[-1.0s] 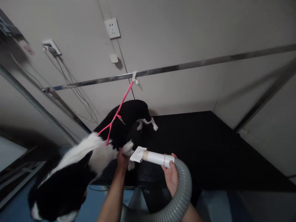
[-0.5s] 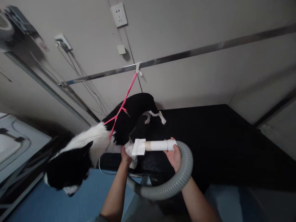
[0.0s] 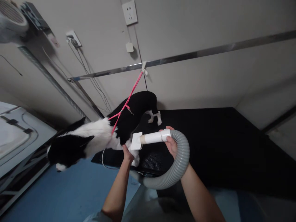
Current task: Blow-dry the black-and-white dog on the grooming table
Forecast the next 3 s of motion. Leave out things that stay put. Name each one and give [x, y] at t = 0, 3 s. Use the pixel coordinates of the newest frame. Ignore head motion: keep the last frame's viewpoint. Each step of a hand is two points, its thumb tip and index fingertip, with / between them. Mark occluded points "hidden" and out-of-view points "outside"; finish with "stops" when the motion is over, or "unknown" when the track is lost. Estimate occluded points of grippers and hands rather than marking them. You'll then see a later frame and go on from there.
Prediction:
white dryer nozzle with gray ribbed hose: [154, 138] [161, 157]
left hand: [123, 143]/[132, 139] [130, 147]/[133, 145]
right hand: [167, 136]/[167, 128] [177, 156]/[176, 151]

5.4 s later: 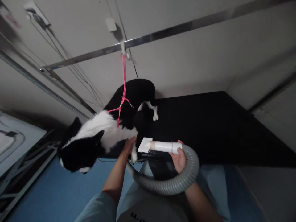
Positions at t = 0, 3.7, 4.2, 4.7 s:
white dryer nozzle with gray ribbed hose: [162, 147] [143, 152] [171, 149] [169, 145]
black-and-white dog: [118, 118] [131, 127] stops
left hand: [137, 136]/[135, 138] [143, 164]/[141, 163] [144, 163]/[142, 162] [141, 161]/[139, 161]
right hand: [178, 147]/[179, 141] [148, 167]/[143, 154] [188, 149]/[182, 147] [177, 150]/[182, 144]

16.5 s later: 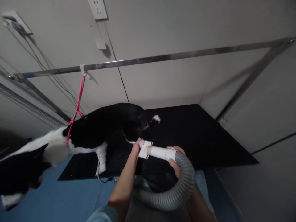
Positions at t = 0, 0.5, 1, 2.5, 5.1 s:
white dryer nozzle with gray ribbed hose: [160, 153] [164, 150] [161, 144] [170, 155] [131, 154]
black-and-white dog: hidden [87, 133] [83, 135] [79, 140] [79, 144]
right hand: [169, 159]/[174, 149] [175, 158]/[180, 148] [172, 153]/[177, 141] [188, 163]/[190, 153] [120, 176]/[117, 171]

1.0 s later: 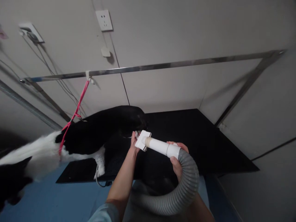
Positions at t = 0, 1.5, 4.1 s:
white dryer nozzle with gray ribbed hose: [160, 147] [168, 159] [130, 157]
black-and-white dog: [84, 137] [80, 141] [79, 146]
left hand: [134, 130]/[140, 133] [128, 133]/[134, 139] [143, 141]/[143, 145]
right hand: [170, 156]/[175, 145] [186, 166]/[188, 157] [118, 179]/[115, 174]

